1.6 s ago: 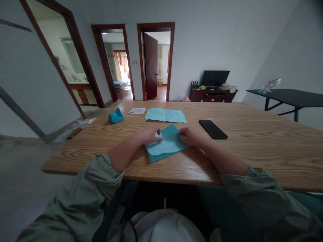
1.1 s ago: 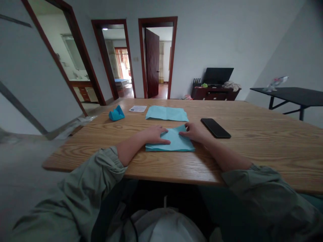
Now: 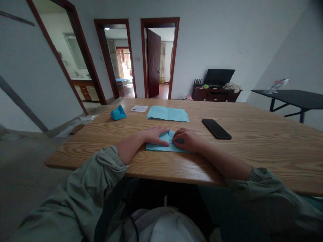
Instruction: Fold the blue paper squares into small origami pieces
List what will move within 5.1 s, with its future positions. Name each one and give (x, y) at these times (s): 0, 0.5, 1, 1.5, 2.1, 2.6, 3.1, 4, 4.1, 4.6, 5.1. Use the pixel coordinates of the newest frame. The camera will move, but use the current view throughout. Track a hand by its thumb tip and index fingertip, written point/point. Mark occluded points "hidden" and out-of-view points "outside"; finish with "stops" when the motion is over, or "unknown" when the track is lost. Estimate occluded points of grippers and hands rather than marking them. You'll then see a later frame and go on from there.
light blue folded paper: (170, 142) (170, 142) (171, 142) (171, 143) (172, 143) (172, 143) (174, 143) (169, 135) (169, 136) (170, 137) (171, 138)
left hand: (168, 146)/(170, 130) (170, 143)/(170, 131) (171, 144)/(171, 132) (170, 145)/(171, 133) (171, 145)/(173, 133) (171, 144)/(172, 132) (172, 143)/(173, 131) (162, 125)/(159, 118) (162, 127)/(158, 119) (163, 133)/(157, 128) (163, 133)/(158, 126)
right hand: (175, 143)/(173, 144) (176, 144)/(172, 144) (178, 145)/(172, 144) (179, 145)/(173, 144) (178, 138)/(174, 133) (181, 140)/(179, 140) unknown

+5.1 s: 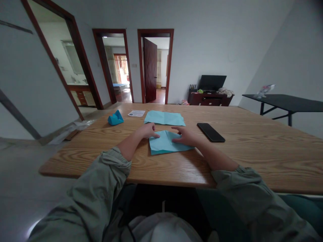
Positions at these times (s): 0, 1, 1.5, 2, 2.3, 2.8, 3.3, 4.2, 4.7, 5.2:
light blue folded paper: (167, 143) (165, 139) (161, 138) (163, 141) (161, 140) (162, 141) (170, 143) stops
left hand: (159, 138)/(154, 131) (159, 130)/(156, 127) (157, 132)/(157, 130) (163, 132)/(163, 133) (157, 133)/(154, 130) (162, 134)/(161, 133) (162, 136)/(163, 136) (167, 143)/(168, 138) stops
right hand: (173, 141)/(172, 128) (173, 140)/(169, 134) (168, 142)/(161, 135) (167, 142)/(161, 135) (166, 143)/(160, 136) (165, 142)/(162, 134) (175, 136)/(171, 132) (172, 138)/(170, 131) (173, 138)/(170, 132) (173, 144)/(171, 132)

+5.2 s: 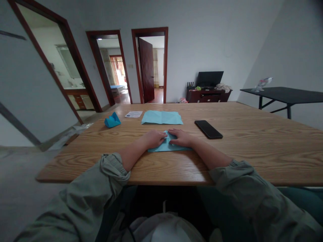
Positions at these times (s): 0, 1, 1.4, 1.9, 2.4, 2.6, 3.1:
left hand: (164, 140)/(168, 139) (166, 141)/(170, 140) (167, 142)/(171, 141) (164, 145)/(170, 142) (166, 143)/(169, 140) (169, 134)/(166, 137) (155, 144)/(160, 141)

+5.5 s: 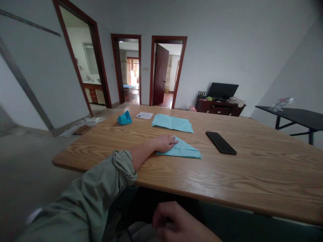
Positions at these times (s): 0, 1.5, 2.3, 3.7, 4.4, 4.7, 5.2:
light blue folded paper: (179, 148) (182, 148) (176, 149) (172, 145) (173, 147) stops
left hand: (174, 146)/(178, 142) (180, 159)/(181, 146) (174, 149)/(172, 150) (167, 148)/(165, 140) (168, 151)/(165, 142) (168, 151)/(165, 142) (168, 148)/(166, 140)
right hand: (160, 232)/(156, 225) (152, 212)/(152, 208) (179, 148)/(178, 140) (181, 146)/(184, 142) (181, 150)/(184, 143) (181, 150)/(183, 138) (181, 150)/(183, 137)

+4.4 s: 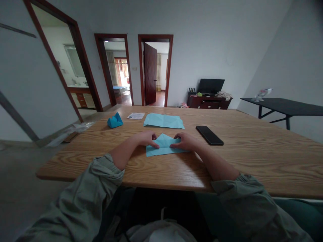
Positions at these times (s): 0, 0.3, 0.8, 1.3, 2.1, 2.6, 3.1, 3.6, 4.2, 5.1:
light blue folded paper: (164, 145) (164, 145) (166, 143) (166, 140) (167, 136) (165, 142) stops
left hand: (159, 149)/(157, 140) (159, 149)/(157, 140) (159, 146)/(157, 138) (158, 145)/(158, 129) (155, 138)/(158, 138) (149, 141)/(153, 141) (150, 138)/(152, 139) (152, 138)/(153, 138) (154, 140)/(149, 141) (155, 139)/(156, 135)
right hand: (171, 146)/(175, 139) (171, 147)/(173, 134) (171, 147)/(173, 133) (173, 144)/(172, 128) (178, 141)/(174, 139) (184, 144)/(179, 143) (183, 143)/(181, 143) (182, 142)/(180, 142) (180, 143)/(184, 145) (170, 158)/(167, 139)

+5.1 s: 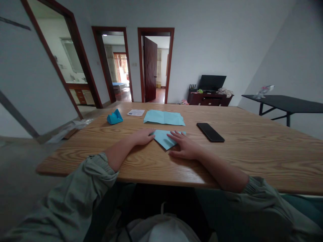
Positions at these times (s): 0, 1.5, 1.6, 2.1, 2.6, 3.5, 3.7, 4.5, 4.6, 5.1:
light blue folded paper: (166, 138) (170, 136) (170, 136) (173, 135) (176, 132) (172, 131) (172, 131) (172, 130) (172, 131) (172, 133)
left hand: (156, 136)/(156, 131) (156, 137)/(158, 137) (156, 138)/(158, 139) (157, 137)/(158, 137) (167, 135)/(169, 134) (156, 135)/(166, 133) (155, 135)/(165, 133) (157, 137)/(166, 122) (157, 137)/(164, 121) (161, 135)/(160, 136)
right hand: (171, 154)/(168, 135) (177, 134)/(177, 137) (178, 133)/(177, 137) (183, 132)/(183, 127) (184, 134)/(183, 134) (188, 136)/(186, 135) (188, 136)/(186, 135) (188, 135)/(189, 131) (188, 135)/(188, 130) (183, 136)/(185, 137)

